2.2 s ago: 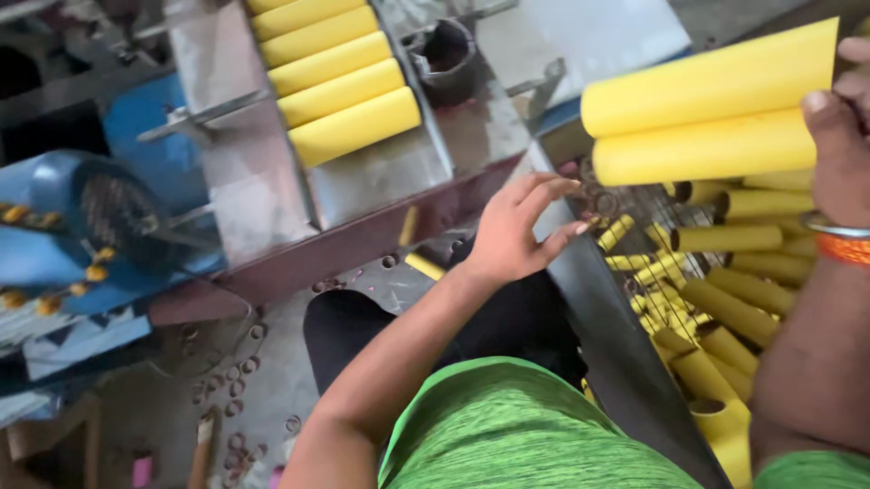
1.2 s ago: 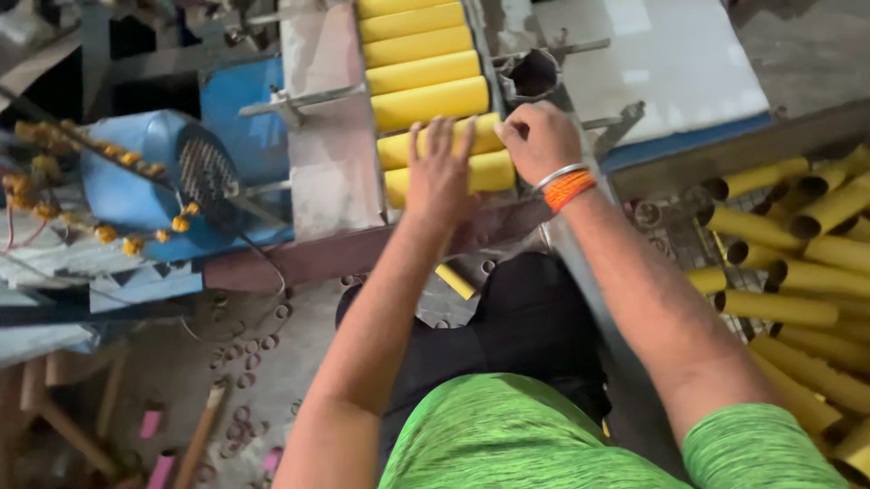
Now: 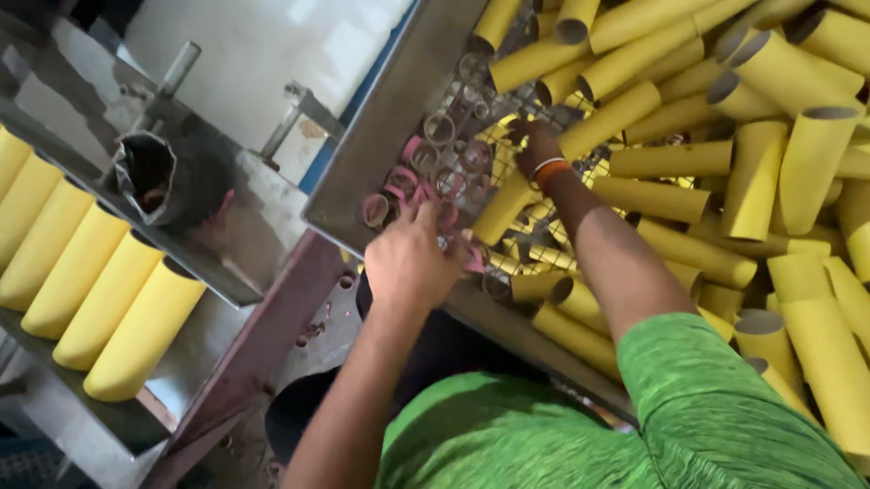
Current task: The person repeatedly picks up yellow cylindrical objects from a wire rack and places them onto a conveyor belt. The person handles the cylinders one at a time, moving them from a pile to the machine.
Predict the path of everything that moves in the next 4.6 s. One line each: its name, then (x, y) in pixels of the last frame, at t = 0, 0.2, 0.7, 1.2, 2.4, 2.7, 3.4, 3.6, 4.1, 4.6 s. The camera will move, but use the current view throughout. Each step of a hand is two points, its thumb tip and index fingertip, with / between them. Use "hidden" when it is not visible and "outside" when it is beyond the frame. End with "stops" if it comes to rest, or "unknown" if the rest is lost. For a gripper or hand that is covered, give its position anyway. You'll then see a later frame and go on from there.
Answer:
yellow cardboard tube: (608, 122) (585, 133) (513, 170) (402, 109) (83, 304) stops
yellow cardboard tube: hidden hidden (530, 196) (433, 191) (115, 346) stops
yellow cardboard tube: hidden hidden hidden hidden hidden hidden hidden (528, 254) (261, 118) (143, 303)
yellow cardboard tube: hidden hidden hidden hidden hidden hidden hidden (562, 250) (331, 204) (180, 338)
left hand: (467, 236)/(440, 213) (467, 239)/(439, 216) (460, 228)/(433, 207) (400, 323)/(379, 295) (466, 289)/(451, 246) (483, 276)/(460, 236) (480, 283)/(463, 251) (472, 298)/(459, 261) (289, 387)/(212, 378) (178, 391)/(114, 382)
right hand: (522, 146)/(524, 119) (612, 84)/(635, 77) (548, 166)/(543, 144) (496, 85)/(494, 37) (574, 219)/(571, 206) (576, 269)/(571, 248) (509, 277)/(510, 267) (511, 227)/(519, 215) (353, 131)/(337, 119) (173, 256)/(167, 246)

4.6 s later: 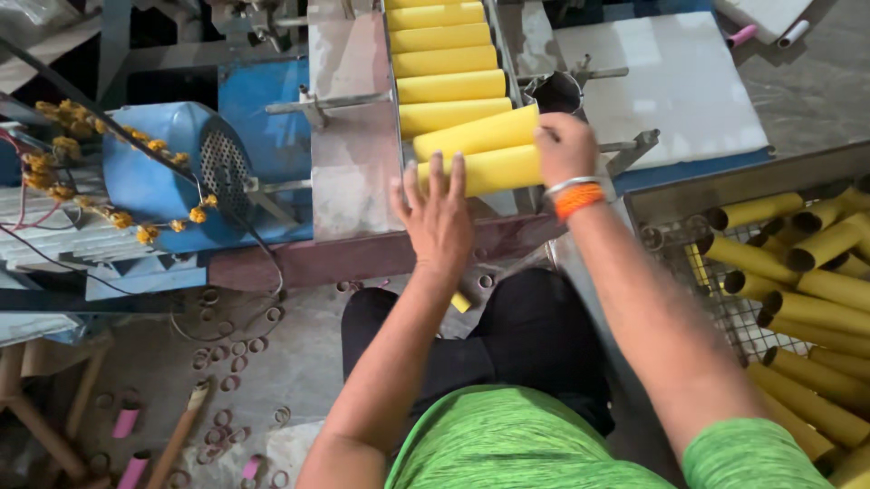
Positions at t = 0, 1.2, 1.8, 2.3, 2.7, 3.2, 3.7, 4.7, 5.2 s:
yellow cardboard tube: (476, 133) (451, 89) stops
yellow cardboard tube: (483, 171) (460, 131) stops
yellow cardboard tube: hidden (683, 317) (724, 301) (600, 157) (459, 165) (446, 112) stops
yellow cardboard tube: hidden (786, 355) (751, 338) (609, 211) (469, 208) (452, 144) stops
yellow cardboard tube: hidden hidden hidden hidden hidden (669, 305) (669, 305) (806, 194) (467, 172)
yellow cardboard tube: hidden hidden hidden hidden hidden (689, 305) (656, 320) (783, 252) (486, 214)
left hand: (456, 198)/(456, 154) (721, 308)/(713, 281) (734, 303)/(741, 260) (555, 265)/(529, 228) (477, 220)/(484, 184) (551, 221)/(554, 182) (707, 295)/(718, 268) (644, 348)/(671, 320) (584, 339)/(600, 300)
right hand: (539, 126)/(541, 119) (703, 329)/(736, 306) (769, 315)/(772, 299) (685, 164)/(706, 137) (518, 155)/(520, 143) (744, 279)/(747, 273) (656, 301)/(670, 279) outside (542, 162)/(543, 144)

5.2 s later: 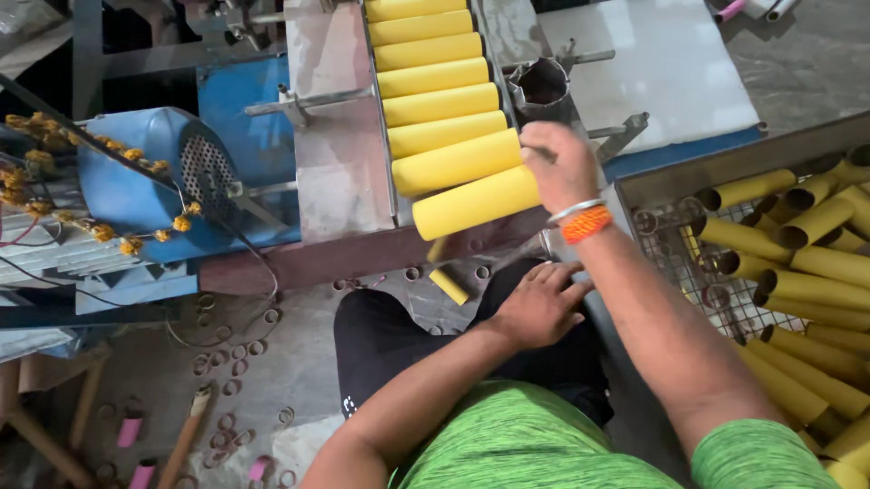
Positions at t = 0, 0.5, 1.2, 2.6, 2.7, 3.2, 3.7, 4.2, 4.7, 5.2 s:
yellow cardboard tube: (455, 162) (439, 116) (439, 116) (439, 116) (439, 116) (439, 116) (439, 116) (439, 116) hidden hidden
yellow cardboard tube: (476, 202) (491, 161) (516, 95) (421, 108) stops
yellow cardboard tube: hidden hidden hidden (756, 217) (756, 217) (704, 217) (804, 213) (416, 140) (422, 125) (422, 125)
yellow cardboard tube: hidden hidden hidden (691, 280) (681, 276) (677, 229) (786, 255) (425, 178) (447, 161) (447, 161)
left hand: (577, 321)/(592, 281) (566, 317)/(579, 277) (552, 302)/(558, 261) (684, 262)/(685, 239) (687, 261)/(687, 240) (691, 262)/(690, 245) (694, 268)/(705, 229) (458, 205)/(456, 114) (561, 228)/(565, 157) (678, 311)/(683, 263)

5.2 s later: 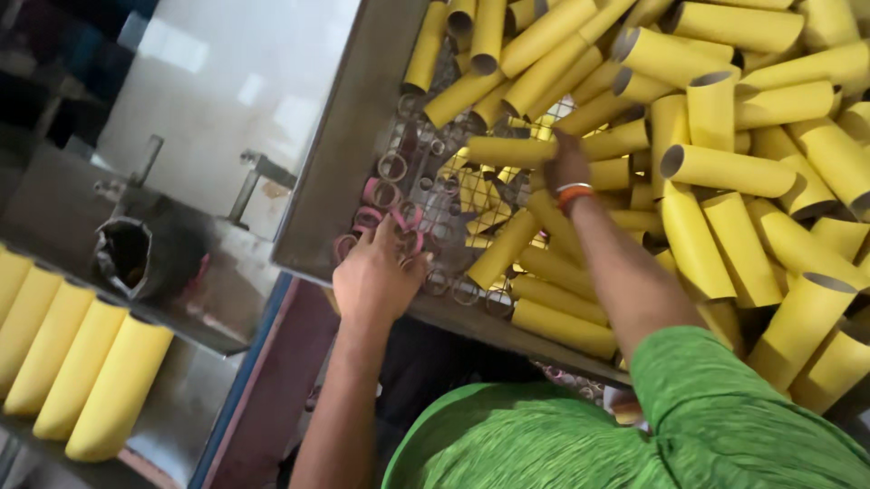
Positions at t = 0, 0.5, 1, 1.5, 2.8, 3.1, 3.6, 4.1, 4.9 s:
yellow cardboard tube: (511, 151) (572, 168) (358, 136) (78, 387) (40, 371) stops
yellow cardboard tube: hidden (564, 187) (390, 187) (124, 409) (83, 387) stops
yellow cardboard tube: (677, 58) (677, 58) (677, 58) (677, 58) (677, 58) (679, 75) (533, 126) (295, 269) (69, 431)
yellow cardboard tube: (711, 113) (711, 113) (711, 113) (711, 113) (711, 113) (631, 149) (549, 170) (336, 337) (106, 450)
left hand: (425, 259)/(390, 218) (415, 247)/(386, 217) (372, 291)/(307, 244) (152, 398)/(100, 386) (467, 254)/(455, 247) (455, 246)/(445, 249) (455, 237)/(447, 232) (380, 335)/(372, 329) (201, 389)/(96, 370)
right hand: (543, 156)/(554, 124) (617, 157)/(626, 146) (430, 124)/(425, 79) (111, 335)/(100, 321) (596, 84)/(589, 66) (625, 82)/(633, 73) (586, 88)/(587, 82) (427, 139)/(420, 113) (184, 283)/(178, 270)

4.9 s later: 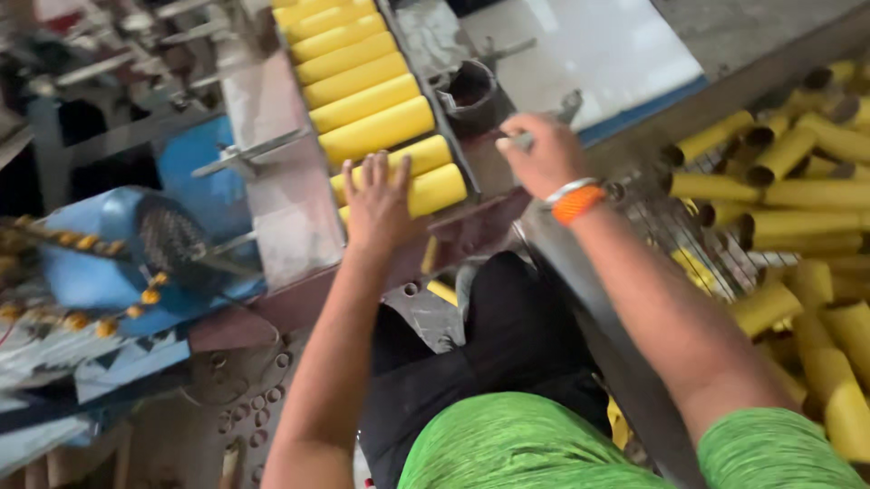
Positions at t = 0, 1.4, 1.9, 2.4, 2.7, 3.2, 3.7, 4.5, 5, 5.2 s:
yellow cardboard tube: (390, 167) (359, 95) (359, 95) (359, 95) (359, 95) (359, 95) hidden hidden hidden hidden
yellow cardboard tube: (405, 196) (373, 122) (373, 122) (373, 122) (373, 122) (373, 122) hidden hidden hidden hidden
yellow cardboard tube: hidden (628, 280) (753, 123) (393, 141) (394, 150) (366, 115) stops
yellow cardboard tube: hidden (638, 308) (729, 186) (411, 180) (414, 182) (402, 178) (365, 140) stops
yellow cardboard tube: hidden (738, 237) (738, 237) (738, 237) (738, 237) (738, 237) (738, 237) (732, 234) (540, 111) (417, 133)
yellow cardboard tube: hidden hidden hidden hidden hidden hidden hidden (703, 262) (538, 168) (412, 184)
left hand: (430, 219)/(403, 150) (684, 237)/(672, 223) (608, 247)/(603, 207) (423, 182)/(418, 146) (418, 188)/(410, 152) (406, 204)/(388, 162) (642, 245)/(653, 204) (691, 266)/(691, 219) (565, 197)/(566, 138) (442, 199)/(420, 148)
right hand: (507, 144)/(511, 132) (653, 270)/(663, 256) (822, 150)/(847, 125) (457, 120)/(457, 105) (459, 133)/(458, 122) (497, 146)/(494, 127) (700, 293)/(710, 279) (765, 233)/(783, 220) (615, 111)/(640, 67) (449, 121)/(455, 87)

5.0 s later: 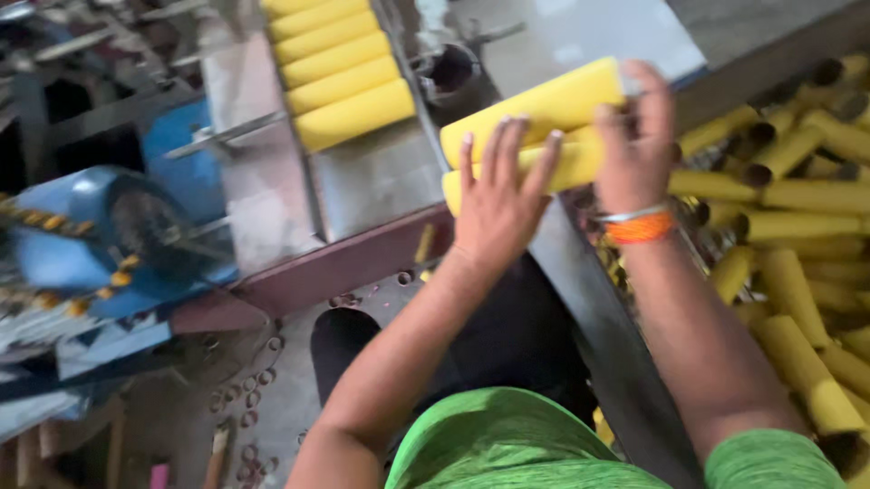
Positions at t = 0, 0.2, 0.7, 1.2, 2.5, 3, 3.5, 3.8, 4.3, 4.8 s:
yellow cardboard tube: (533, 111) (411, 129) (349, 117) (349, 117) (349, 117) (349, 117) (349, 117) (349, 117) (349, 117) hidden
yellow cardboard tube: (527, 168) (403, 180) (358, 147) (358, 147) (358, 147) (358, 147) (358, 147) (358, 147) (358, 147) hidden
yellow cardboard tube: hidden hidden hidden hidden (447, 179) (360, 170) (351, 167) (353, 161) (356, 130) (356, 130)
yellow cardboard tube: hidden hidden hidden (739, 283) (597, 217) (479, 177) (432, 76) (431, 59) (364, 185) (379, 164)
left hand: (552, 200)/(553, 140) (433, 195)/(412, 143) (453, 210)/(435, 138) (679, 301)/(691, 255) (468, 214)/(469, 147) (385, 196)/(368, 156) (353, 193)/(314, 160) (356, 188)/(317, 155) (407, 199)/(384, 144) (596, 262)/(606, 215)
right hand: (607, 114)/(633, 71) (440, 118)/(447, 85) (623, 205)/(630, 195) (705, 313)/(727, 281) (672, 145)/(682, 111) (542, 110)/(561, 89) (414, 24)/(421, 6) (421, 22)/outside (403, 152)/(408, 131) (631, 285)/(643, 269)

